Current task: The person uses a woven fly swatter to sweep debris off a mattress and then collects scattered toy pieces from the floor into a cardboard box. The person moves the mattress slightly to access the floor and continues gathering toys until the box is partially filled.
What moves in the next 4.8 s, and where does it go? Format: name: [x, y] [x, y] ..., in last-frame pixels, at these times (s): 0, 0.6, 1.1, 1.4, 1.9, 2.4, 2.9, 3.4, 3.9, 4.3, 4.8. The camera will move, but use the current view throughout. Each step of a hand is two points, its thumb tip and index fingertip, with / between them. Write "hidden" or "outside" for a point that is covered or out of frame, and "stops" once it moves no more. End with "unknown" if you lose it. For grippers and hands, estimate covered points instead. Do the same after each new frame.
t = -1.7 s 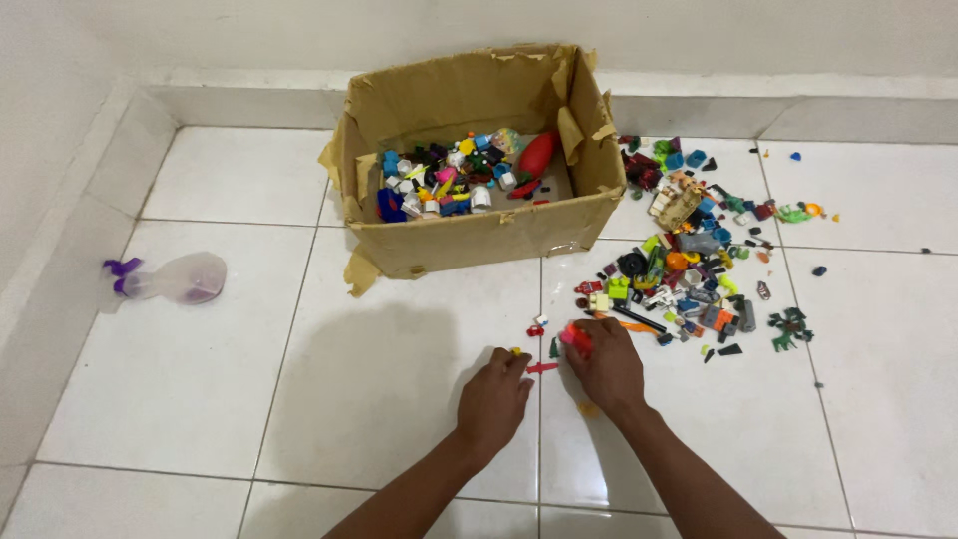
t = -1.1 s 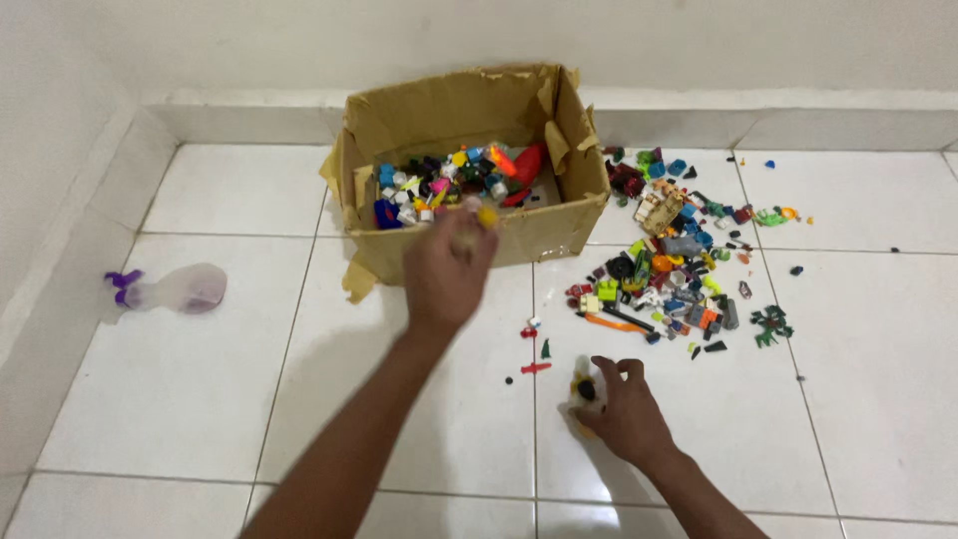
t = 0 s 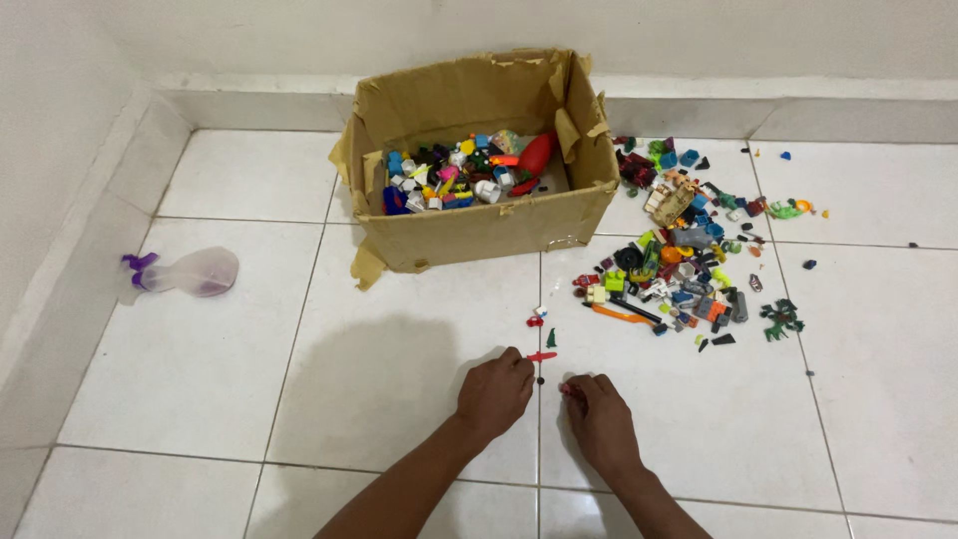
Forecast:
flat red sword-shaped piece: [542, 356] [542, 356] [542, 356] [540, 354] [531, 369] [521, 369] hidden hidden hidden hidden hidden
dark green wedge piece: [551, 338] [551, 338] [551, 338] [551, 338] [551, 338] [551, 338] [551, 338] [551, 338] [521, 217] [488, 79] hidden
long orange piece: [618, 314] [618, 314] [618, 314] [618, 314] [618, 314] [618, 314] [618, 314] [618, 314] [613, 311] [613, 317] [459, 168]
golden yellow piece: [557, 408] [531, 410] [543, 317] [550, 256] [564, 147] hidden hidden hidden hidden hidden hidden
small dark red brick: [566, 388] [536, 426] [546, 402] [587, 407] [594, 148] hidden hidden hidden hidden hidden hidden
small red and white toy pieces: [536, 319] [536, 319] [536, 319] [536, 319] [536, 319] [536, 319] [541, 330] [548, 96] hidden hidden hidden
left hand: [533, 382]/[530, 372] [482, 228]/[466, 222] [498, 372]/[492, 355] [531, 374]/[525, 352] [526, 380]/[520, 372] [517, 379]/[507, 379] [469, 190]/[452, 200] [522, 358]/[513, 331] [539, 347]/[534, 348] [491, 176]/[468, 156] [516, 342]/[490, 350]
right hand: [570, 398]/[569, 384] [533, 433]/[539, 420] [540, 411]/[550, 403] [582, 416]/[590, 406] [600, 222]/[598, 209] [540, 344]/[548, 305] [547, 333]/[552, 326] [603, 193]/[608, 168] [621, 332]/[627, 328] [614, 318]/[608, 319] [634, 336]/[649, 309]

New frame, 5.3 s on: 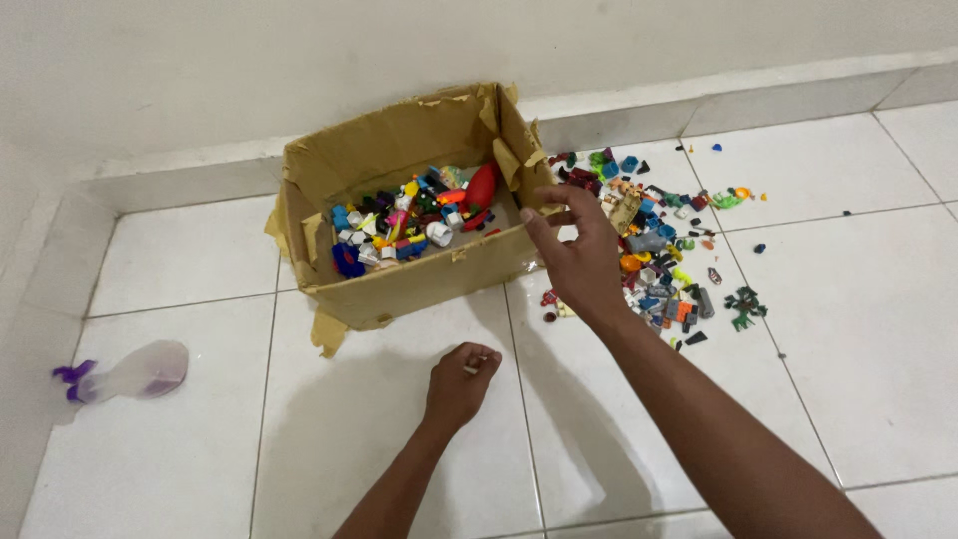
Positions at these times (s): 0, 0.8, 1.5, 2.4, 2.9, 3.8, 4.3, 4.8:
pale yellow brick: [562, 308] [562, 308] [562, 308] [439, 123] hidden hidden hidden hidden
lime green brick: [577, 289] [577, 289] [577, 289] [577, 289] [577, 289] [577, 289] [572, 285] [533, 190]
black toy wheel: [586, 265] [586, 265] [586, 265] [586, 265] [586, 265] [586, 265] [593, 259] [583, 287]
small red patterned piece: [549, 299] [549, 299] [560, 289] [556, 293] [556, 293] [481, 129] hidden hidden
left hand: [496, 355]/[489, 356] [557, 338]/[556, 324] [575, 300]/[555, 292] [509, 242]/[475, 229] [559, 325]/[525, 308] [502, 295]/[483, 299] [537, 299]/[524, 291] [579, 328]/[557, 344]
right hand: [538, 235]/[546, 216] [672, 225]/[674, 235] [677, 318]/[681, 291] [631, 324]/[614, 304] [640, 261]/[624, 224] [614, 236]/[613, 217] [611, 308]/[585, 280] [618, 232]/[607, 208]

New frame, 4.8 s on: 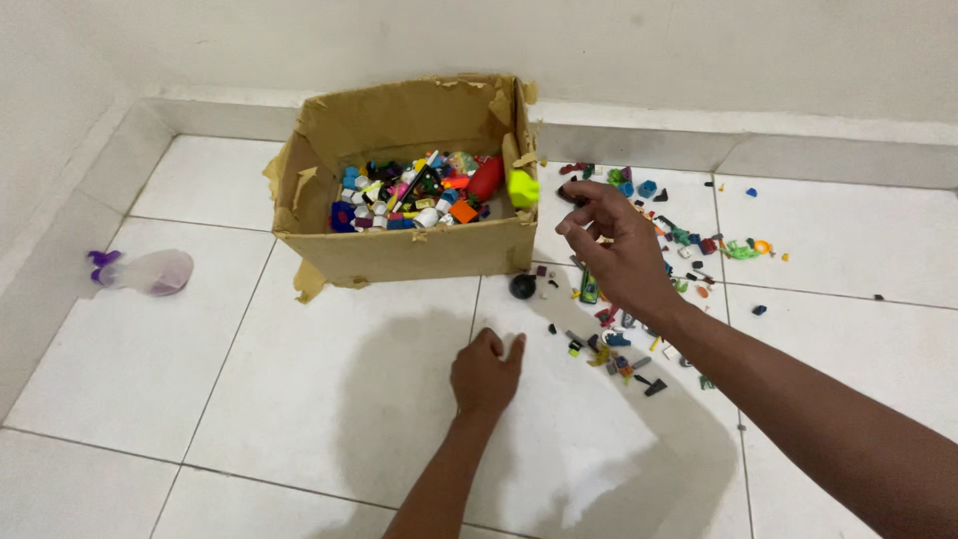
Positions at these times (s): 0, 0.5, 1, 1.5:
small blue brick: [617, 340] [617, 340] [625, 339] [490, 142]
left hand: [527, 333]/[503, 343] [553, 347]/[545, 330] [555, 355]/[549, 333] [498, 292]/[497, 292]
right hand: [578, 246]/[577, 220] [628, 362]/[626, 327] [625, 353]/[630, 333] [610, 239]/[608, 223]

